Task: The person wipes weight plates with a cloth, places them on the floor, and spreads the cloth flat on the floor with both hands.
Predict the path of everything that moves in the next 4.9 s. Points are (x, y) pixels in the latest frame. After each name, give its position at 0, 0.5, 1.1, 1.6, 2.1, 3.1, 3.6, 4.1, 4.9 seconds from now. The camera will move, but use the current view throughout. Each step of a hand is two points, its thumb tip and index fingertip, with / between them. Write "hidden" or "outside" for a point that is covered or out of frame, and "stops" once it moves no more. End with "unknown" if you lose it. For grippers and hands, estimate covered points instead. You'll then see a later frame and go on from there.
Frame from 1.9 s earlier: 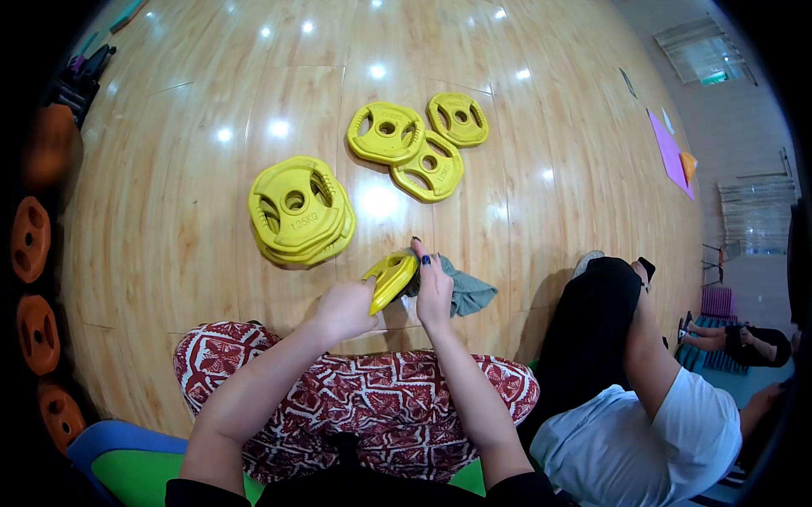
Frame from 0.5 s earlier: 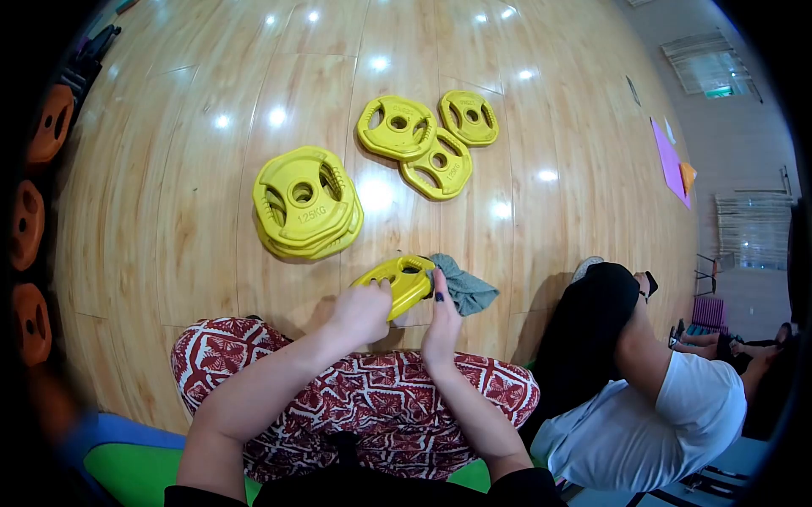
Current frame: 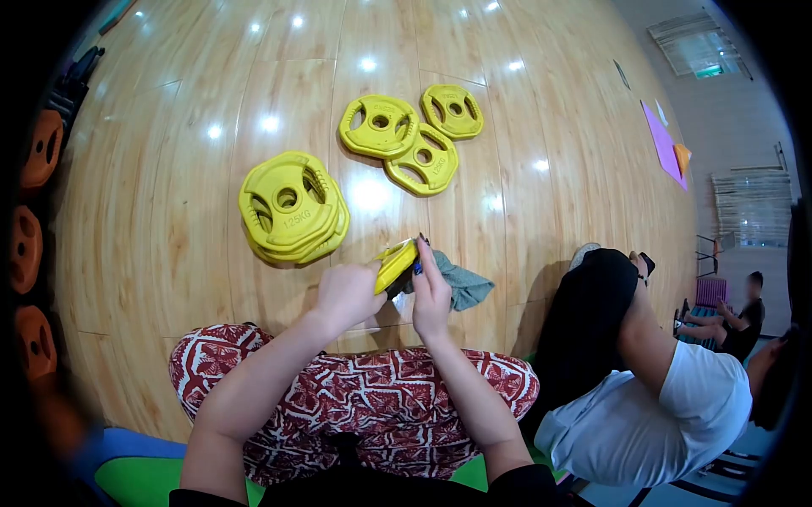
yellow weight plate: (395, 265) (390, 264) (401, 252) (387, 266) (397, 264) (411, 255) (399, 251) stops
gray-green cloth: (457, 283) (461, 286) (458, 286) (454, 282) (461, 285) (432, 279) (433, 282) (458, 285) (431, 280)
left hand: (381, 295)/(379, 270) (383, 280)/(380, 254) (380, 278)/(375, 264) (372, 288)/(363, 280) (396, 286)/(393, 259) (383, 281)/(378, 259) (373, 275)/(372, 256) stops
right hand: (418, 269)/(424, 242) (412, 267)/(412, 237) (421, 272)/(430, 234) (408, 264)/(411, 236) (422, 259)/(424, 233) (451, 243)/(451, 224) (430, 259)/(432, 227) (419, 273)/(426, 233) (439, 256)/(449, 220)

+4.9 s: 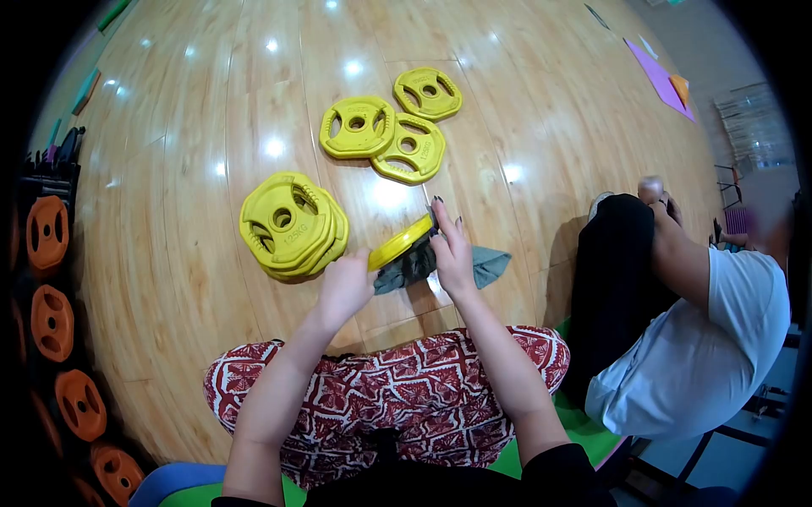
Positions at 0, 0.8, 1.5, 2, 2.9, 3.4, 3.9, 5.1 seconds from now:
gray-green cloth: (434, 264) (434, 257) (432, 256) (433, 257) (450, 253) (469, 258) (470, 257) (453, 257)
left hand: (373, 275)/(367, 257) (372, 274)/(367, 257) (372, 273)/(364, 262) (372, 277)/(362, 267) (390, 282)/(373, 275) (396, 273)/(390, 244) (394, 274)/(385, 256) (382, 278)/(381, 264)
right hand: (435, 239)/(438, 201) (474, 225)/(487, 211) (446, 237)/(456, 246) (450, 235)/(455, 246) (451, 229)/(454, 235) (425, 252)/(433, 219) (422, 252)/(430, 217) (381, 299)/(383, 265)

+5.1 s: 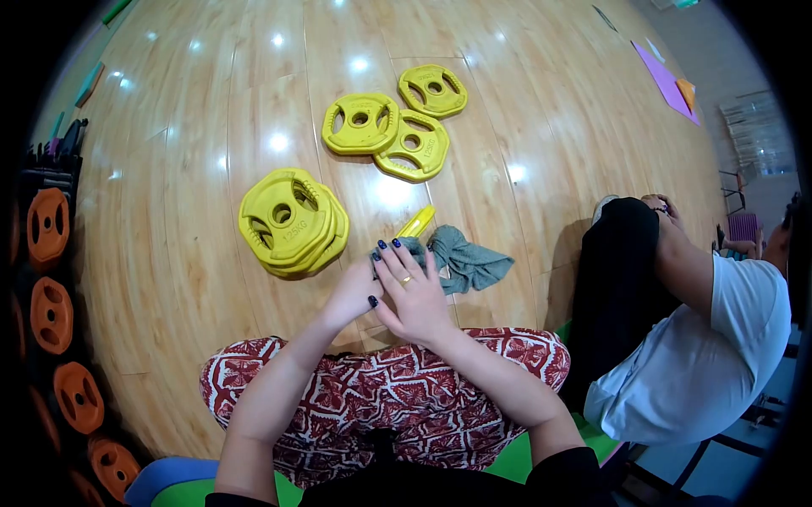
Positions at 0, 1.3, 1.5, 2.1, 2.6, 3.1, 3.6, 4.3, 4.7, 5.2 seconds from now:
yellow weight plate: (411, 229) (392, 252) (409, 251) (412, 262) (405, 259) (394, 249) (397, 238) (408, 272) (409, 266) (394, 263)
gray-green cloth: (454, 257) (466, 256) (444, 265) (455, 269) (451, 270) (451, 265) (473, 250) (483, 263) (468, 261) (469, 259)
left hand: (381, 276)/(381, 262) (379, 277)/(378, 260) (388, 289)/(382, 277) (389, 299)/(385, 290) (391, 284)/(391, 267) (370, 265)/(381, 265) (380, 268)/(379, 246) (393, 292)/(392, 273) (389, 286)/(387, 269) (386, 279)/(380, 266)
right hand: (380, 298)/(382, 264) (416, 253)/(420, 220) (443, 228)/(438, 217) (442, 239)/(443, 232) (444, 241)/(448, 237) (433, 249)/(442, 237) (517, 208)/(513, 204) (433, 229)/(437, 223) (441, 223)/(443, 221) (418, 249)/(416, 243)

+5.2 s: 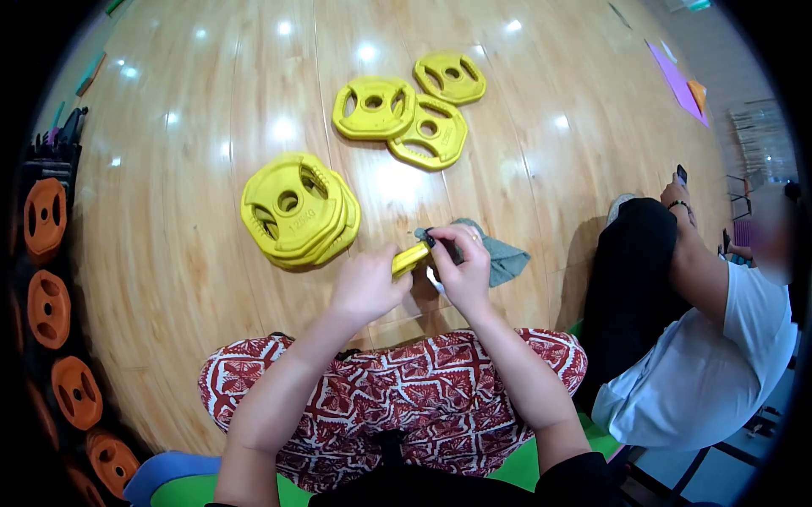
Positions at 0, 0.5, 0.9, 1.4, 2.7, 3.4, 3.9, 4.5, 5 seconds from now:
yellow weight plate: (410, 257) (406, 265) (403, 271) (401, 279) (417, 270) (417, 275) (413, 259) (435, 252) (426, 262)
gray-green cloth: (492, 256) (462, 245) (472, 246) (462, 247) (432, 232) (439, 217) (411, 225) (355, 284) (380, 248)
left hand: (402, 274)/(395, 260) (403, 277)/(398, 257) (403, 290)/(394, 271) (397, 305)/(393, 283) (389, 306)/(383, 288) (393, 314)/(389, 292) (388, 296)/(385, 278) (390, 268)/(388, 254) (381, 287)/(372, 285)
right hand: (438, 243)/(435, 237) (410, 271)/(404, 254) (423, 244)/(424, 234) (415, 254)/(418, 250) (451, 223)/(446, 214) (474, 208)/(481, 188) (427, 185)/(427, 181) (392, 328)/(392, 311) (403, 258)/(404, 250)

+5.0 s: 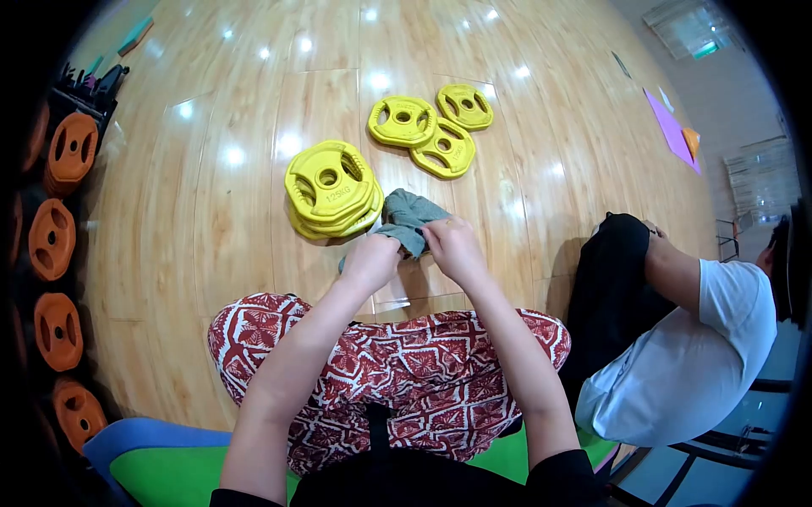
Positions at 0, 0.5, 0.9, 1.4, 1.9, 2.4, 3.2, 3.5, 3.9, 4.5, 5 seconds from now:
yellow weight plate: (441, 237) (432, 246) (432, 252) (435, 255) (432, 256) (433, 255) hidden hidden hidden hidden hidden
gray-green cloth: (406, 222) (440, 185) (485, 177) (474, 168) (483, 165) (431, 232) (396, 264) (419, 247) (398, 247) (414, 243) (431, 243)
left hand: (400, 256)/(392, 255) (403, 256)/(400, 247) (403, 259)/(402, 247) (405, 266)/(400, 258) (404, 266)/(405, 252) (403, 266)/(408, 251) (409, 252)/(403, 242) (419, 256)/(416, 230) (404, 266)/(409, 244) (390, 265)/(381, 237) (414, 245)/(416, 218)
right hand: (423, 232)/(424, 227) (458, 142)/(453, 123) (518, 103)/(516, 89) (553, 90)/(550, 89) (573, 90)/(567, 84) (462, 254)/(464, 237) (448, 220)/(447, 224) (496, 214)/(501, 210) (430, 235)/(432, 230) (438, 229)/(440, 229) (439, 247)/(445, 231)

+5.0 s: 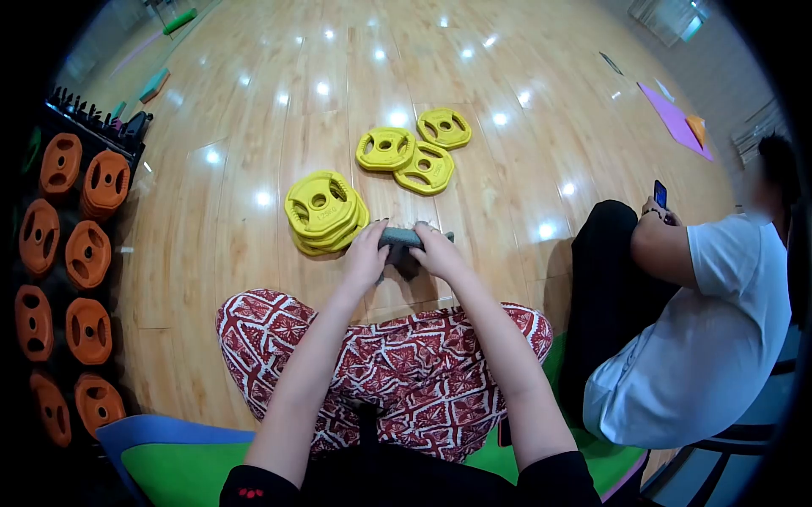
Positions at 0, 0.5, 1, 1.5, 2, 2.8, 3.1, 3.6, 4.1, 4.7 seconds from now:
yellow weight plate: hidden hidden (379, 233) (425, 205) (428, 201) hidden hidden hidden hidden hidden
gray-green cloth: (402, 245) (386, 247) (416, 221) (428, 218) (393, 201) (420, 223) (415, 216) (391, 244) (396, 204) (400, 197)
left hand: (386, 247)/(385, 222) (360, 263)/(356, 240) (349, 170)/(384, 176) (376, 239)/(388, 246) (319, 163)/(325, 165) (457, 188)/(447, 190) (392, 142)/(382, 125) (384, 220)/(388, 205) (356, 182)/(369, 178) (359, 183)/(368, 178)
right hand: (411, 248)/(416, 233) (408, 251)/(414, 238) (457, 217)/(456, 204) (491, 199)/(482, 191) (489, 198)/(470, 187) (460, 209)/(449, 202) (462, 208)/(444, 197) (421, 215)/(404, 213) (432, 231)/(414, 235) (470, 181)/(431, 178)

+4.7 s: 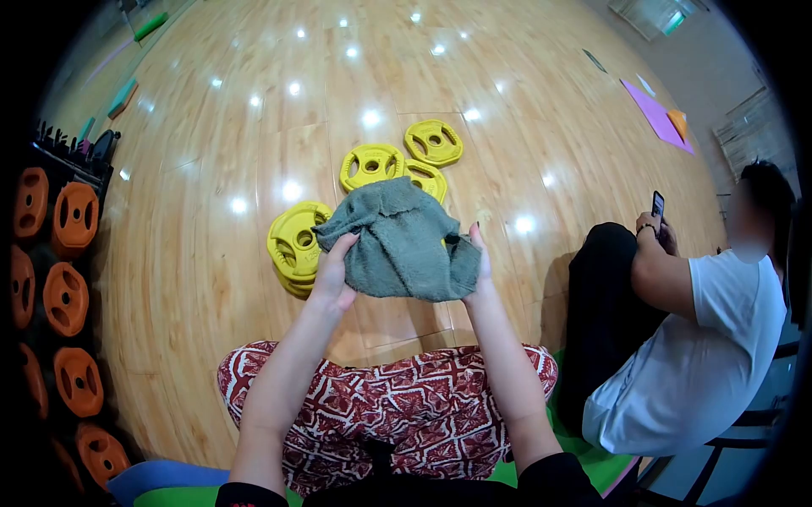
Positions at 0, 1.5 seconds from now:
gray-green cloth: (401, 242) (382, 266)
left hand: (356, 233)/(364, 221) (373, 245)/(398, 239)
right hand: (476, 221)/(432, 216) (376, 292)/(389, 256)

